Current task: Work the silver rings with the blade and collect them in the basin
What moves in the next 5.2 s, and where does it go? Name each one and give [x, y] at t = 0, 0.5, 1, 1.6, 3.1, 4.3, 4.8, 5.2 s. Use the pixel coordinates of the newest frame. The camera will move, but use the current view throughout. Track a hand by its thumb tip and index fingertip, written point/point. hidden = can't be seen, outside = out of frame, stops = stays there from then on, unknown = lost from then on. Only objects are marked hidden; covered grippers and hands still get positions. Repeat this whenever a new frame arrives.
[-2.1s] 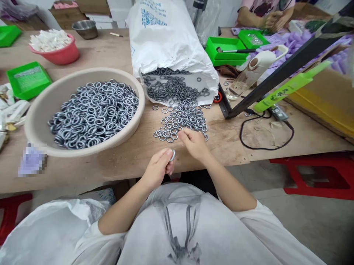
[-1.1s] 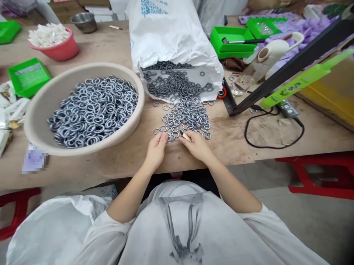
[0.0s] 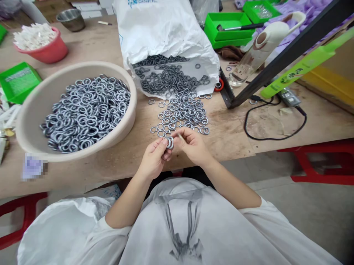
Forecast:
small blade with white handle: [181, 138] [172, 147] [173, 148] [180, 142] [181, 141] [170, 135] [176, 143] [175, 150]
bunch of silver rings: [169, 143] [169, 143] [165, 143] [170, 152] hidden [157, 156] [167, 150] [169, 152]
right hand: [173, 139]/[173, 139] [172, 145]/[178, 152] [163, 152]/[165, 143] [170, 146]/[169, 144] [172, 142]/[177, 146] [169, 138]/[170, 133] [167, 145]/[170, 146] [174, 153]/[181, 159]

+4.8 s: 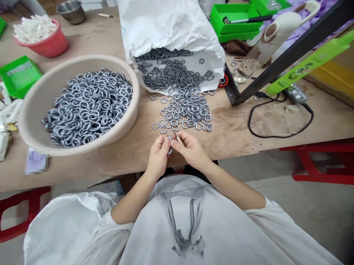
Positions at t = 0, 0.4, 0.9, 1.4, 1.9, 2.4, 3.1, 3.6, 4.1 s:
small blade with white handle: [179, 139] [178, 146] [177, 130] [182, 134] [183, 138] [175, 151] [165, 127] [186, 141] [175, 150]
bunch of silver rings: [169, 146] [171, 148] [165, 155] [172, 151] [171, 150] [170, 153] hidden hidden hidden
left hand: [171, 137]/[170, 145] [173, 140]/[171, 148] [168, 147]/[168, 152] [172, 139]/[175, 146] [172, 137]/[173, 149] [171, 138]/[171, 153] [108, 114]/[99, 106] [175, 139]/[175, 151] [172, 138]/[169, 151]
right hand: [170, 141]/[172, 142] [177, 149]/[184, 155] [175, 133]/[177, 130] [175, 135]/[176, 142] [179, 142]/[178, 142] [175, 153]/[182, 159] [161, 130]/[165, 132] [174, 143]/[174, 138] [171, 153]/[180, 156]

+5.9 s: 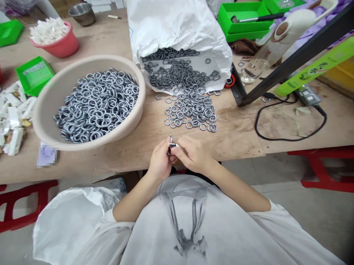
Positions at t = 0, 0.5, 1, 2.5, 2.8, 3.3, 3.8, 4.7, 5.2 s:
small blade with white handle: [174, 146] [181, 122] [172, 133] [178, 122] [184, 137] [185, 135] [179, 148] [183, 136] [189, 140]
bunch of silver rings: [170, 146] [166, 150] [157, 141] [155, 148] [174, 139] [177, 147] [175, 148] [169, 149] [177, 150]
silver ring: hidden [167, 123] [166, 143] hidden hidden hidden hidden hidden hidden
left hand: [173, 136]/[171, 149] [168, 143]/[167, 155] [162, 136]/[163, 140] [156, 135]/[158, 146] [172, 136]/[173, 146] [178, 138]/[174, 151] [177, 142]/[172, 152] [168, 133]/[175, 142] [182, 141]/[180, 148]
right hand: [173, 147]/[180, 153] [174, 123]/[178, 129] [165, 136]/[172, 143] [171, 126]/[174, 130] [174, 137]/[178, 139] [175, 138]/[177, 139] [176, 152]/[187, 158] [176, 134]/[176, 138] [177, 144]/[179, 143]

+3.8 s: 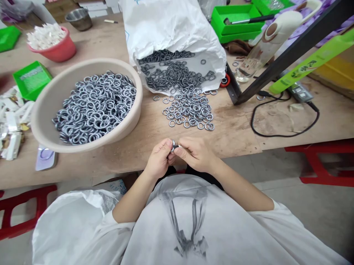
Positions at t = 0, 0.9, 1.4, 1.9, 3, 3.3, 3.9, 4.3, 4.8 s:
small blade with white handle: [177, 146] [181, 135] [187, 139] [178, 148] [189, 141] [184, 142] [176, 149] [198, 126] [186, 139]
bunch of silver rings: [173, 146] [167, 148] [175, 149] [174, 145] [175, 140] [175, 142] [173, 144] [177, 154] [176, 147]
silver ring: hidden hidden hidden hidden hidden hidden [193, 126] [192, 126] [175, 144]
left hand: [174, 140]/[170, 151] [165, 132]/[173, 141] [180, 139]/[178, 147] [174, 139]/[173, 148] [174, 136]/[178, 144] [173, 136]/[173, 149] [175, 135]/[171, 149] [177, 143]/[174, 157] [175, 136]/[180, 145]
right hand: [174, 150]/[185, 156] [174, 133]/[174, 138] [175, 143]/[177, 142] [174, 152]/[185, 157] [178, 141]/[180, 142] [174, 145]/[175, 140] [172, 151]/[182, 155] [189, 127]/[192, 134] [177, 137]/[176, 141]

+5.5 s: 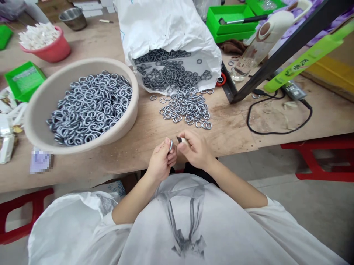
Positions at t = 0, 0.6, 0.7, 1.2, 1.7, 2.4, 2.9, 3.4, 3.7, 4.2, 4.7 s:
small blade with white handle: [181, 140] [188, 126] [197, 124] [184, 139] [184, 140] [200, 125] [194, 132] [184, 142] [177, 148] [204, 126] [190, 135]
bunch of silver rings: [171, 147] [176, 154] [169, 151] [172, 144] [170, 148] [173, 152] [171, 149] stops
silver ring: hidden hidden hidden hidden hidden hidden [182, 134] [173, 144] [175, 143] hidden hidden
silver ring: hidden hidden hidden hidden hidden hidden [208, 128] [208, 128] [208, 128] [193, 136] [178, 144]
left hand: [171, 136]/[171, 152] [176, 146]/[174, 161] [171, 143]/[173, 155] [171, 135]/[174, 142] [171, 137]/[171, 151] [176, 145]/[173, 157] [173, 134]/[177, 141] [175, 138]/[173, 150] [176, 139]/[173, 149] [176, 141]/[177, 139] [186, 146]/[182, 141]
right hand: [176, 141]/[177, 145] [184, 129]/[189, 137] [188, 127]/[194, 125] [174, 140]/[178, 143] [174, 145]/[174, 143] [191, 127]/[197, 131] [186, 131]/[186, 136] [178, 145]/[179, 146] [172, 151]/[180, 157] [201, 128]/[202, 124] [183, 140]/[182, 138]

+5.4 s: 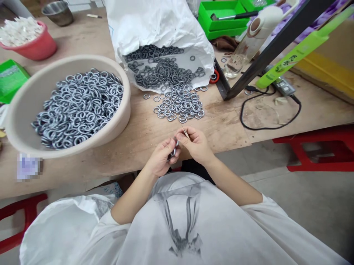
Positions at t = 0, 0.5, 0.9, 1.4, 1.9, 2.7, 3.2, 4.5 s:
small blade with white handle: [185, 133] [183, 132] [173, 147] [191, 125] [184, 125] [193, 123] [186, 132] [183, 118]
bunch of silver rings: [173, 151] [170, 147] [169, 147] [169, 154] [102, 112] hidden hidden hidden
silver ring: [177, 144] [171, 142] [171, 140] hidden hidden hidden hidden hidden
silver ring: hidden [146, 96] [146, 96] [146, 96] [146, 96] [164, 123] [176, 142] [170, 143]
left hand: [178, 139]/[178, 147] [173, 135]/[172, 149] [171, 135]/[170, 148] [170, 139]/[168, 154] [100, 114]/[107, 107] [151, 114]/[151, 115] [174, 136]/[175, 147] [169, 135]/[175, 143]
right hand: [176, 135]/[175, 137] [174, 136]/[177, 137] [169, 149]/[178, 154] [180, 126]/[186, 137] [173, 128]/[180, 131] [190, 125]/[188, 127] [176, 137]/[176, 138] [181, 123]/[183, 118]

